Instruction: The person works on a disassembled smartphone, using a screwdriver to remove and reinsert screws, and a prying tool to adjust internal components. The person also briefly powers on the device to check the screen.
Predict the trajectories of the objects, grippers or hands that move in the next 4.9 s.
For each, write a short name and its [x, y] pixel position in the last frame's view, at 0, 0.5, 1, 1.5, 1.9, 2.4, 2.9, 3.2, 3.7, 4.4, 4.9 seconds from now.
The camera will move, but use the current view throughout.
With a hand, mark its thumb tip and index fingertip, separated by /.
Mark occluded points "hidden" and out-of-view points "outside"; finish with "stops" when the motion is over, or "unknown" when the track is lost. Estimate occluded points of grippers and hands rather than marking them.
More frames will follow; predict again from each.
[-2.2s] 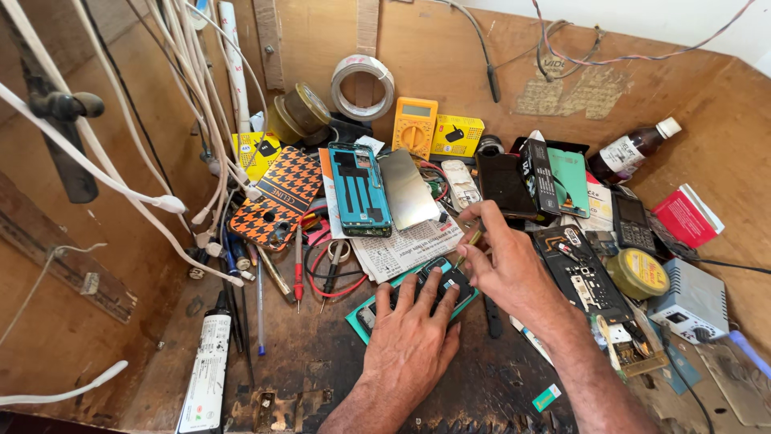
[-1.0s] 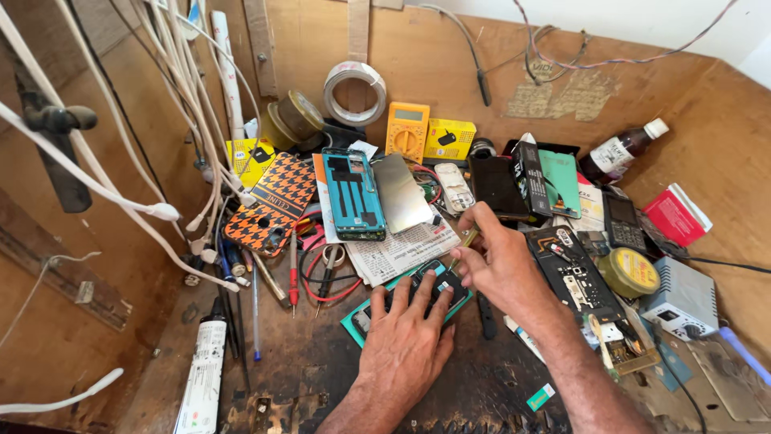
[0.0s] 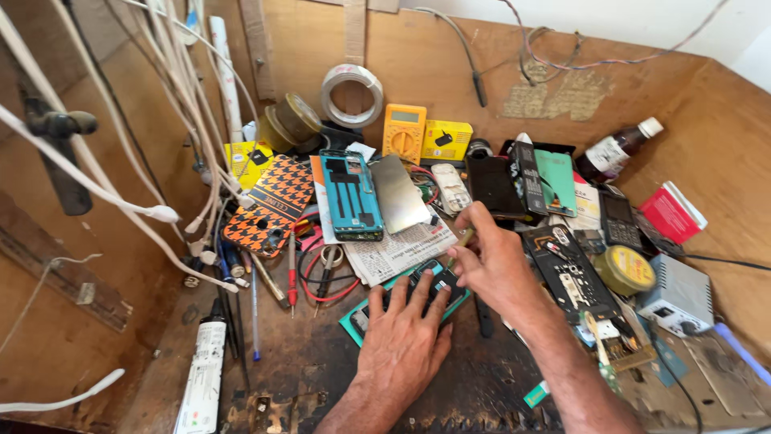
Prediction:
brass precision screwdriver with black cap: [464, 240] [531, 237] [499, 271] [493, 271] [493, 272] [496, 273] [492, 272] [489, 273] stops
left hand: [447, 331]/[444, 286] [435, 325]/[420, 275] [440, 327]/[425, 281] [440, 324]/[431, 279] [441, 324]/[443, 294] [440, 326]/[442, 298] [441, 328]/[442, 300] [438, 322]/[440, 290] [439, 318]/[440, 291] [445, 334]/[443, 301] [383, 280]/[390, 268]
right hand: [447, 246]/[457, 231] [523, 237]/[545, 203] [481, 274]/[486, 262] [474, 277]/[486, 269] [476, 275]/[488, 267] [480, 279]/[483, 271] [480, 277]/[490, 266] [473, 276]/[483, 274] [468, 281]/[475, 276] [478, 282]/[489, 278] [477, 278]/[489, 275]

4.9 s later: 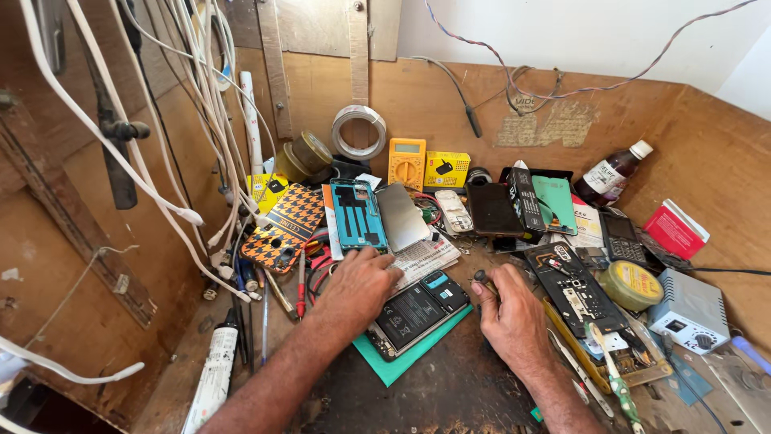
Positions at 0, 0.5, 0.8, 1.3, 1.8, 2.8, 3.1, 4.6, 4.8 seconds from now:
opened black smartphone with exposed battery: [414, 313] [414, 313] [414, 313] [414, 313] [414, 313] [414, 313] [414, 313] [418, 293] [418, 293]
teal phone back housing: [358, 216] [358, 216] [358, 214] [361, 206] [366, 204] [372, 200] stops
left hand: [387, 287]/[394, 276] [368, 277]/[393, 257] [369, 261]/[369, 239] [367, 250]/[361, 235] [373, 259]/[367, 232] [386, 294]/[383, 279] [388, 289]/[380, 279] [424, 320]/[406, 269] [424, 317]/[406, 267]

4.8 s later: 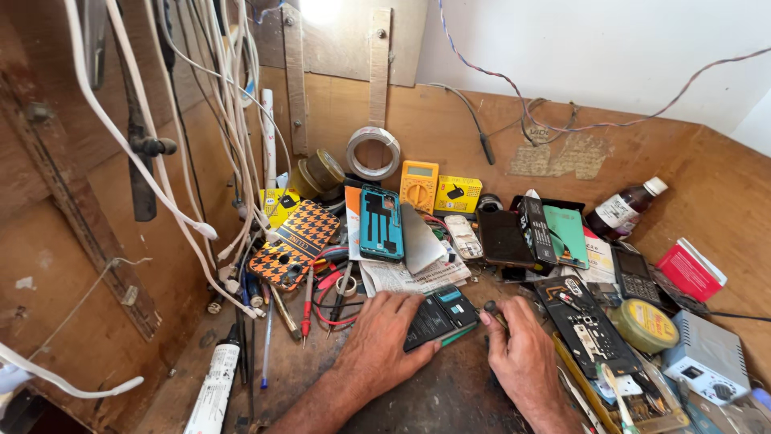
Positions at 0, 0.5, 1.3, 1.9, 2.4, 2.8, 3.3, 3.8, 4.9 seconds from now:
brass precision screwdriver with black cap: [499, 316] [502, 316] [520, 300] [559, 300] [518, 300] [490, 308] [505, 296] [499, 306] [477, 317]
left hand: [434, 349]/[418, 295] [433, 352]/[416, 290] [441, 350]/[424, 299] [457, 351]/[443, 293] [468, 354]/[454, 288] [463, 353]/[447, 293] [460, 355]/[453, 308] [457, 350]/[453, 316] [443, 324]/[434, 285]
right hand: [486, 316]/[496, 312] [488, 313]/[500, 308] [504, 296]/[515, 295] [539, 293]/[540, 294] [501, 298]/[502, 301] [476, 311]/[482, 308] [490, 293]/[496, 295] [483, 308]/[487, 303] [462, 324]/[469, 322]

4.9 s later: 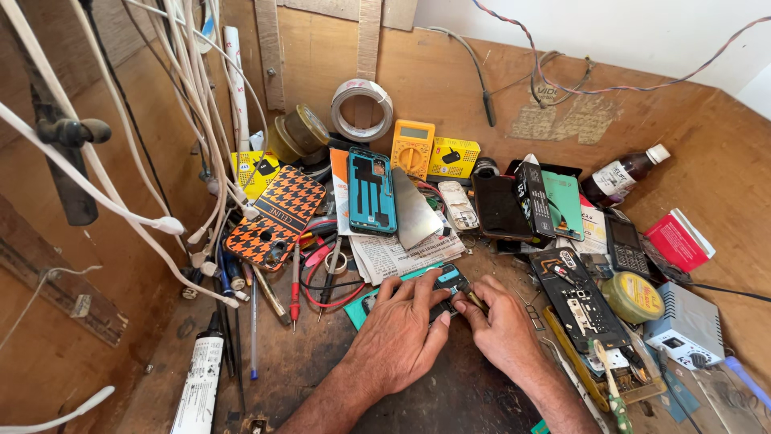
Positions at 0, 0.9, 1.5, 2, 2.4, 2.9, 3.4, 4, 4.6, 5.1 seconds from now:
brass precision screwdriver with black cap: [475, 298] [479, 299] [479, 296] [478, 294] [518, 259] [503, 282] [495, 289] [495, 291] [490, 280] [487, 276]
left hand: [444, 318]/[433, 272] [444, 319]/[434, 274] [443, 319]/[436, 278] [442, 319]/[436, 279] [440, 327]/[441, 282] [439, 333]/[447, 306] stops
right hand: [459, 306]/[466, 302] [458, 305]/[468, 304] [459, 305]/[470, 303] [457, 304]/[466, 303] [503, 264]/[489, 263] [496, 285]/[510, 262] [490, 292]/[509, 259] [490, 292]/[509, 260] [475, 286]/[489, 262] [466, 288]/[487, 276]

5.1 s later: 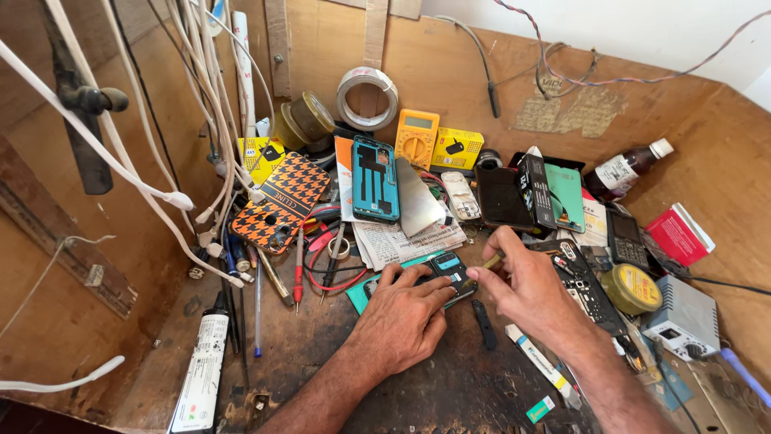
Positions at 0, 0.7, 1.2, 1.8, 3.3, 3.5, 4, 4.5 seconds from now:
brass precision screwdriver with black cap: [490, 263] [485, 264] [479, 265] [483, 263] [481, 265] [516, 264] [549, 279] [560, 278]
left hand: [439, 316]/[449, 288] [438, 315]/[449, 286] [439, 315]/[449, 286] [439, 316]/[450, 287] [439, 315]/[448, 289] [439, 310]/[439, 273] [439, 318]/[417, 267] [438, 323]/[418, 262]
right hand: [469, 273]/[490, 262] [473, 277]/[484, 263] [472, 281]/[471, 250] [471, 277]/[473, 262] [474, 281]/[476, 274] [500, 267]/[503, 263] [538, 280]/[542, 274] [555, 277]/[556, 270]

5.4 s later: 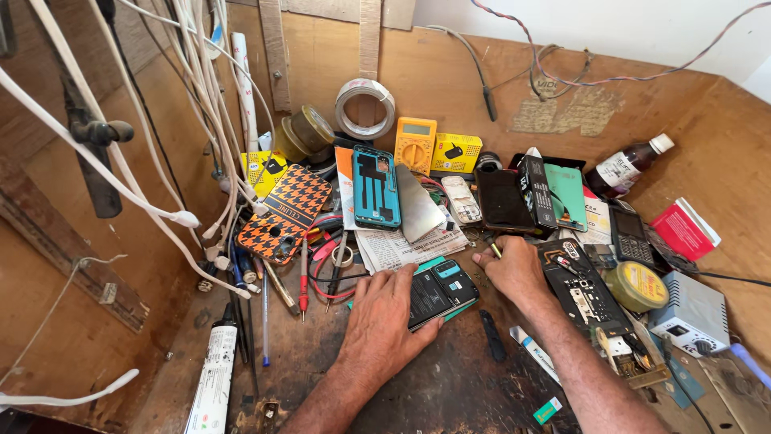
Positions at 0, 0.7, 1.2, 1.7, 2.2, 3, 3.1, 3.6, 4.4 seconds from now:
brass precision screwdriver with black cap: [495, 248] [486, 248] [443, 250] [444, 251] [463, 238] [481, 234] [477, 235] [462, 252] [458, 254]
left hand: [437, 325]/[411, 265] [434, 325]/[407, 265] [433, 326]/[407, 269] [432, 328]/[407, 269] [432, 325]/[413, 274] [438, 319]/[432, 273] stops
right hand: [477, 257]/[490, 260] [471, 251]/[481, 254] [432, 263]/[438, 259] [429, 265]/[436, 260] [441, 250]/[439, 244] [471, 240]/[473, 225] [466, 239]/[478, 217] [456, 255]/[470, 227] [455, 257]/[463, 230]

